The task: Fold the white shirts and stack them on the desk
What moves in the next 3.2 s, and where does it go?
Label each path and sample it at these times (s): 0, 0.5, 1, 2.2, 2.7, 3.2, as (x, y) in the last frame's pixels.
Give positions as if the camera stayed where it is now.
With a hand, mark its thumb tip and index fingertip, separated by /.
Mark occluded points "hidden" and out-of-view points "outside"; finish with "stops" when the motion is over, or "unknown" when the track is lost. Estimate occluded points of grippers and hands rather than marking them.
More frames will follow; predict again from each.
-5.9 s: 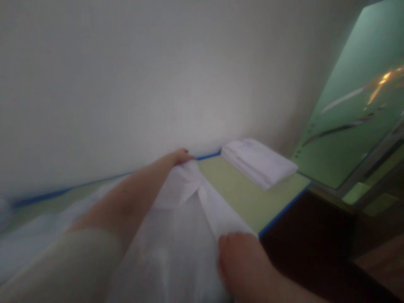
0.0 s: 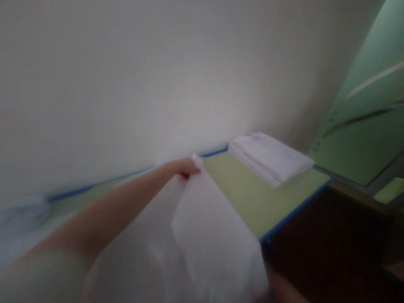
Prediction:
white long-sleeved shirt: (186, 236) (180, 239) (171, 273) (182, 277) (163, 290) (186, 236)
right hand: outside/(242, 288) outside/(246, 283) (246, 292)/(240, 269) outside (197, 210)/(205, 204) (193, 179)/(196, 177)

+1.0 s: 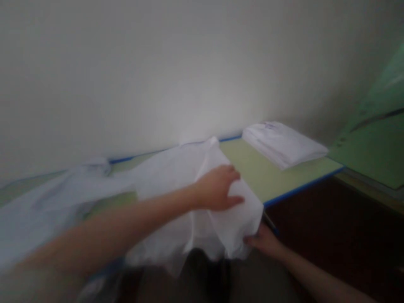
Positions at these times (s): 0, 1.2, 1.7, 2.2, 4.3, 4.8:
white long-sleeved shirt: (193, 215) (200, 219) (188, 222) (202, 199) (219, 109) (249, 118)
left hand: (242, 201)/(237, 184) outside (110, 193)/(95, 196) (206, 146)/(205, 139) outside unknown
right hand: (247, 241)/(243, 228) (280, 293)/(274, 282) (213, 174)/(220, 172) (209, 157)/(211, 156) unknown

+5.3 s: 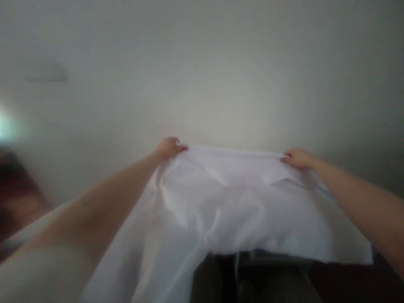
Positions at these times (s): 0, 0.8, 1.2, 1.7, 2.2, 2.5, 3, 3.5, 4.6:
white long-sleeved shirt: (230, 206) (183, 222) (192, 219) (192, 217) (192, 215) (194, 216) (194, 217) (191, 216) (168, 219)
left hand: (188, 148)/(179, 144) (169, 188)/(171, 183) (175, 202)/(180, 189) (169, 204)/(176, 189) (172, 201)/(178, 189) (174, 193)/(176, 187) (173, 195)/(176, 187) (176, 197)/(181, 190) (115, 250)/(130, 232)
right hand: (281, 160)/(285, 163) (220, 190)/(222, 185) (220, 200)/(221, 191) (223, 199)/(221, 194) unknown

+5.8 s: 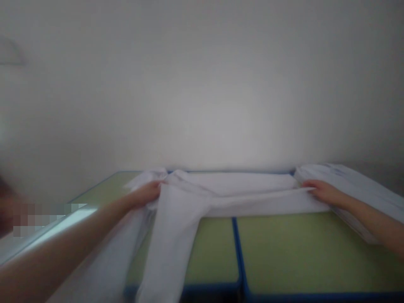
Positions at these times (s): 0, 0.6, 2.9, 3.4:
white long-sleeved shirt: (230, 196) (231, 195) (231, 189) (232, 188)
right hand: (313, 193)/(303, 191) (290, 190)/(280, 184) (257, 130)/(259, 127) (253, 114)/(251, 118)

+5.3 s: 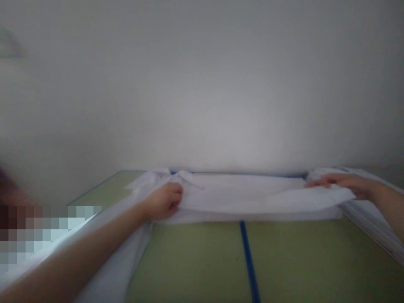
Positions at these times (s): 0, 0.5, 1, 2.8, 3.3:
left hand: (175, 207)/(177, 208) (165, 214)/(171, 214) unknown

